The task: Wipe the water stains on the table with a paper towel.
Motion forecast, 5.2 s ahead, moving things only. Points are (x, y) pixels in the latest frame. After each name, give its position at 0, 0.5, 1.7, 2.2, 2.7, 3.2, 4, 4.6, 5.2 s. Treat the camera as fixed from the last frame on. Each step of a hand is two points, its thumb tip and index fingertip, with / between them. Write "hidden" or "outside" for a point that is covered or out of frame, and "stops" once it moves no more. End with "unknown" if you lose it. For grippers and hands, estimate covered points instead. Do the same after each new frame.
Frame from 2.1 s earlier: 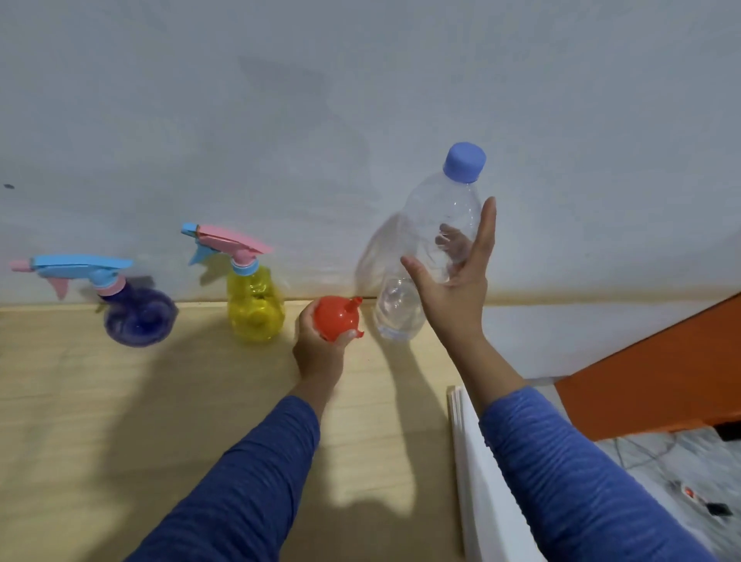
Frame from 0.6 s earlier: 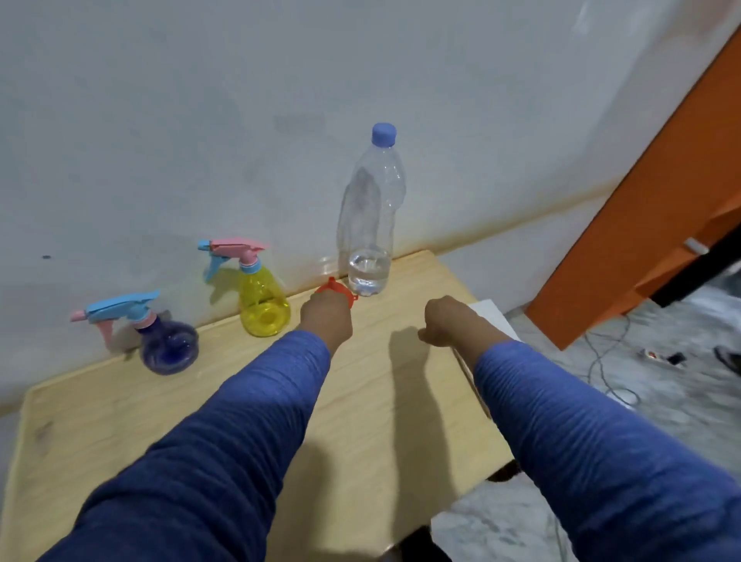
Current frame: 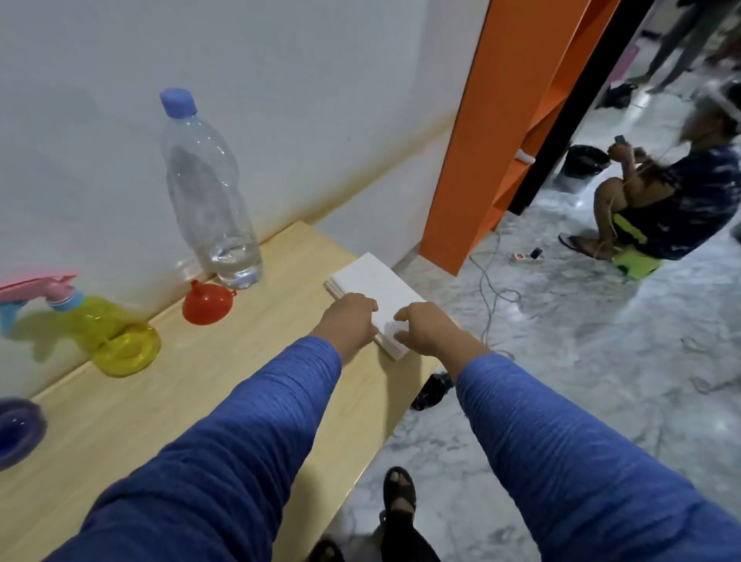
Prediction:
white paper towel sheet: (381, 292) (394, 293) (412, 298) (268, 269) (215, 360) (216, 349) (148, 375) outside outside
left hand: (373, 322)/(374, 301) (383, 336)/(381, 321) (363, 284)/(368, 287) (218, 270)/(225, 264) (213, 394)/(209, 391) (225, 371)/(186, 359) (175, 386)/(148, 368) outside outside
right hand: (397, 329)/(396, 311) (404, 351)/(410, 338) (437, 278)/(433, 280) (318, 252)/(319, 254) (295, 338)/(280, 340) (237, 365)/(232, 329) (196, 375)/(189, 347) (32, 524)/(19, 488) outside

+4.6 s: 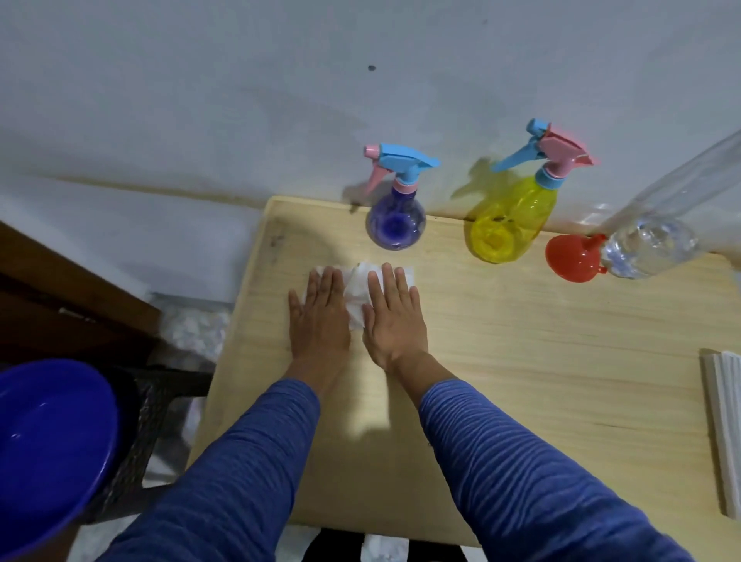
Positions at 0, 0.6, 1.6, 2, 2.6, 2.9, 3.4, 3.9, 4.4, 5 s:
white paper towel sheet: (359, 292) (309, 331) (602, 385) (609, 412) (376, 404) (277, 420) (303, 455) (522, 498) (619, 511) (617, 538)
left hand: (339, 303)/(330, 263) (288, 345)/(278, 305) (593, 396)/(576, 352) (576, 414)/(587, 372) (343, 420)/(342, 374) (244, 440)/(238, 396) (277, 472)/(270, 427) (492, 508)/(487, 456) (610, 539)/(572, 485) outside/(575, 560)
right hand: (368, 301)/(374, 270) (324, 347)/(324, 308) (620, 405)/(626, 369) (626, 433)/(639, 399) (391, 419)/(402, 374) (294, 435)/(304, 387) (322, 482)/(327, 431) (560, 552)/(538, 465) outside/(638, 499) outside

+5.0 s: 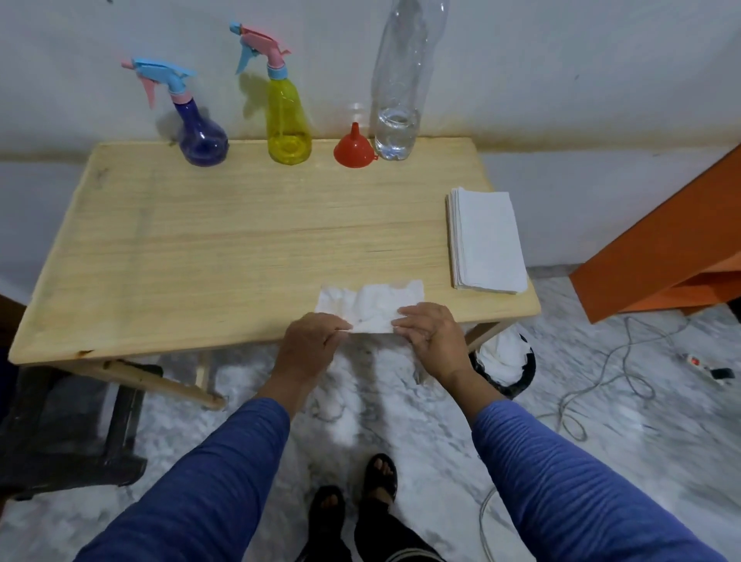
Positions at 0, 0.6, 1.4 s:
white paper towel sheet: (370, 307) (532, 297) (628, 323)
left hand: (347, 330)/(347, 333) (492, 282)/(492, 281) (615, 313)/(613, 313)
right hand: (400, 327)/(395, 325) (553, 288)/(553, 283) (649, 326)/(645, 328)

